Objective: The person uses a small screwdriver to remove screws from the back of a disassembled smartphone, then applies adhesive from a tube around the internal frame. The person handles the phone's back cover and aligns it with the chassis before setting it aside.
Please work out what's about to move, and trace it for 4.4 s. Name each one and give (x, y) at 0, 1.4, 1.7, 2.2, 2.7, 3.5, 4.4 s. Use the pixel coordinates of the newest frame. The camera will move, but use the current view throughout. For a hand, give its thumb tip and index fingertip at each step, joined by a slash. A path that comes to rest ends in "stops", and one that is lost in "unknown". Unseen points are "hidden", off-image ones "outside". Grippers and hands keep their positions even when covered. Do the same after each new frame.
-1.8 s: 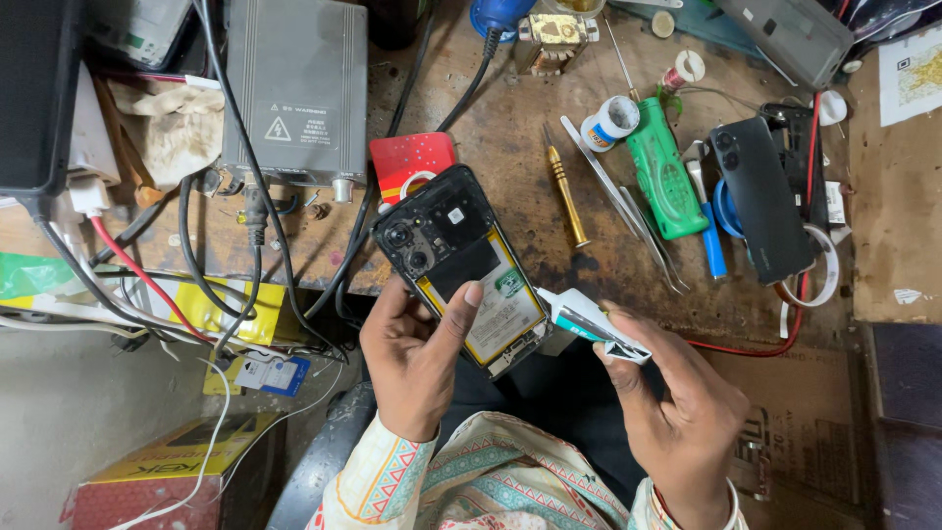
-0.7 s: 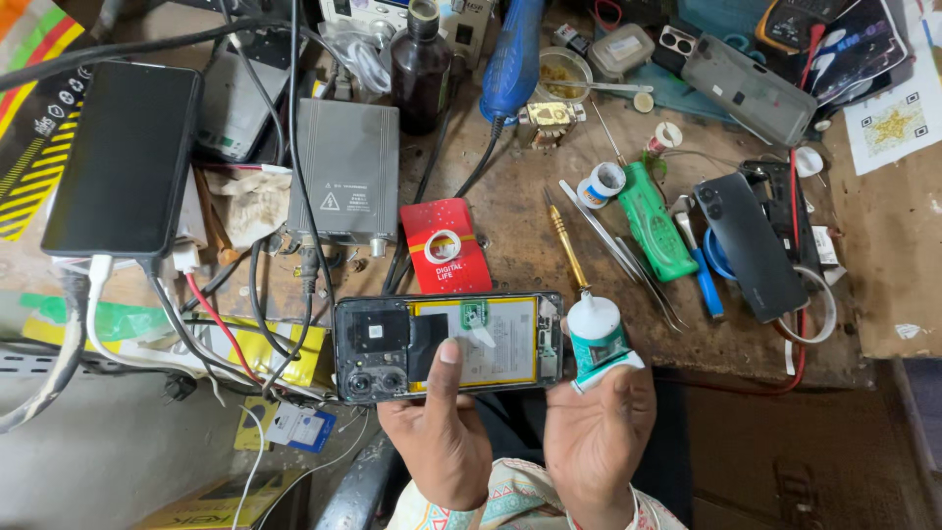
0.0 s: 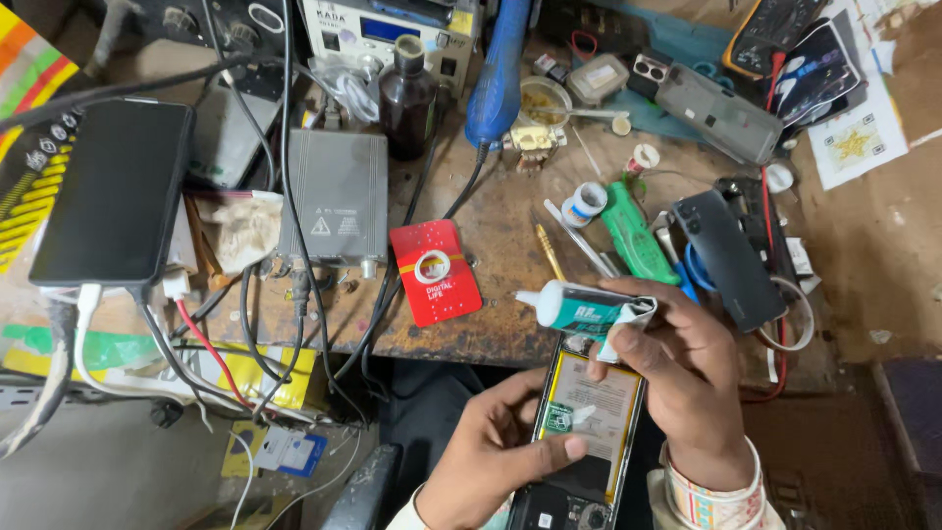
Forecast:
open smartphone with exposed battery: (580, 442) (567, 397) (564, 397) (562, 394) (554, 393) (540, 377) (525, 370)
white and teal adhesive tube: (589, 312) (616, 360) (619, 358) (646, 360) (669, 356) (661, 363) (631, 368)
left hand: (571, 446)/(576, 374) (569, 410)/(542, 346) (564, 411)/(535, 346) (561, 411)/(532, 351) (555, 410)/(521, 351) (543, 398)/(502, 341) (530, 389)/(490, 338)
right hand: (629, 329)/(619, 281) (624, 380)/(657, 348) (625, 379)/(661, 346) (653, 381)/(690, 349) (671, 379)/(712, 350) (660, 383)/(703, 351) (631, 389)/(669, 360)

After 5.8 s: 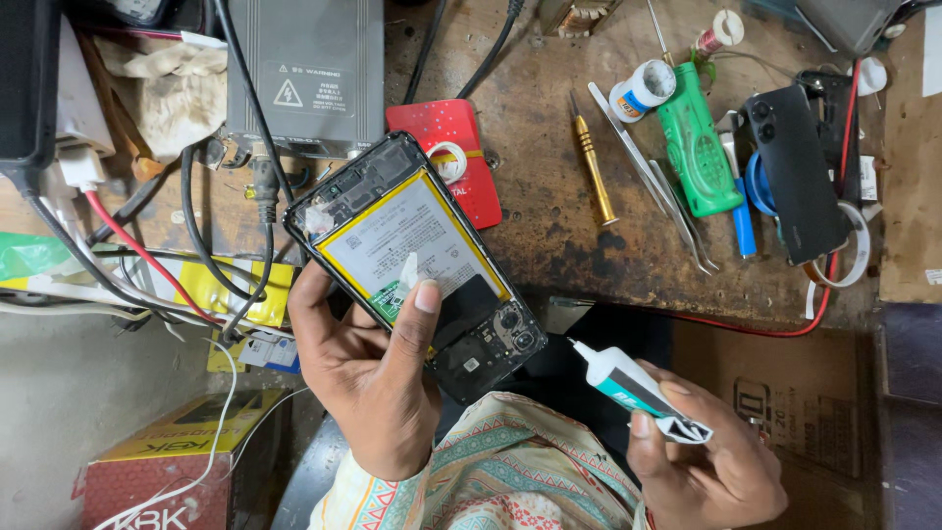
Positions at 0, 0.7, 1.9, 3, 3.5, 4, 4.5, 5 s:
open smartphone with exposed battery: (415, 265) (431, 268) (523, 318) (469, 296) (463, 288) (458, 281) (473, 289) (579, 360)
white and teal adhesive tube: (640, 392) (627, 397) (700, 379) (613, 210) (612, 181) (553, 135) stops
left hand: (426, 296)/(340, 250) (446, 296)/(365, 247) (513, 342)/(466, 258) (466, 314)/(423, 239) (457, 308)/(412, 236) (451, 302)/(406, 230) (474, 313)/(419, 246) (279, 325)/(525, 301)
right hand: (634, 416)/(663, 379) (633, 407)/(660, 376) (683, 396)/(702, 335) (575, 216)/(605, 171) (570, 177)/(595, 152) (619, 235)/(695, 169) (480, 374)/(527, 268) (659, 357)/(772, 245)

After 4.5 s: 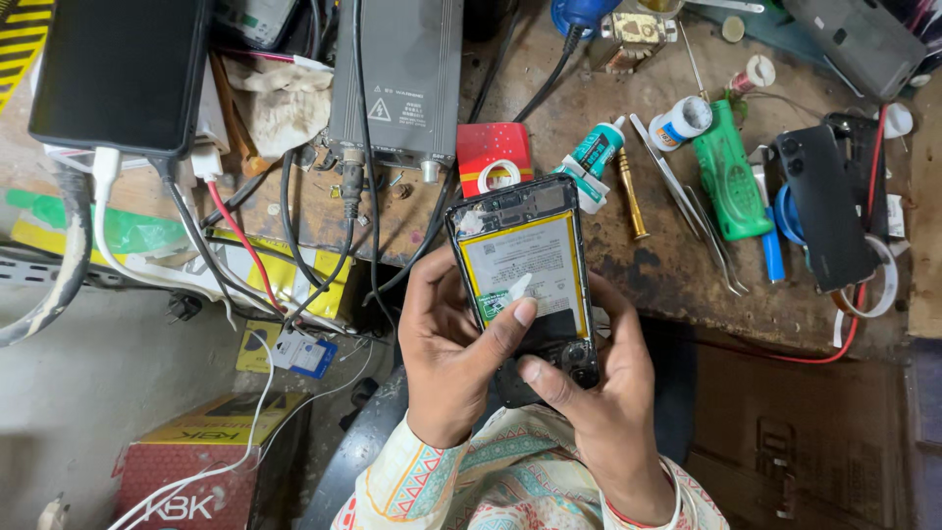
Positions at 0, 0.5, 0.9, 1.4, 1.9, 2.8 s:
open smartphone with exposed battery: (525, 289) (622, 360) (596, 381) (584, 347) (591, 324) (585, 305)
black phone back cover: (826, 206) (826, 206) (826, 206) (861, 195) outside (580, 295)
left hand: (527, 310)/(480, 247) (381, 294)/(580, 297) (590, 412)/(596, 355) (585, 376)/(579, 308) (589, 353)/(573, 271) (560, 319)/(552, 252)
right hand: (530, 366)/(573, 275) (702, 356)/(808, 263) (752, 332)/(839, 262) (838, 241)/(917, 198) (936, 318)/outside (558, 371)/(594, 301)

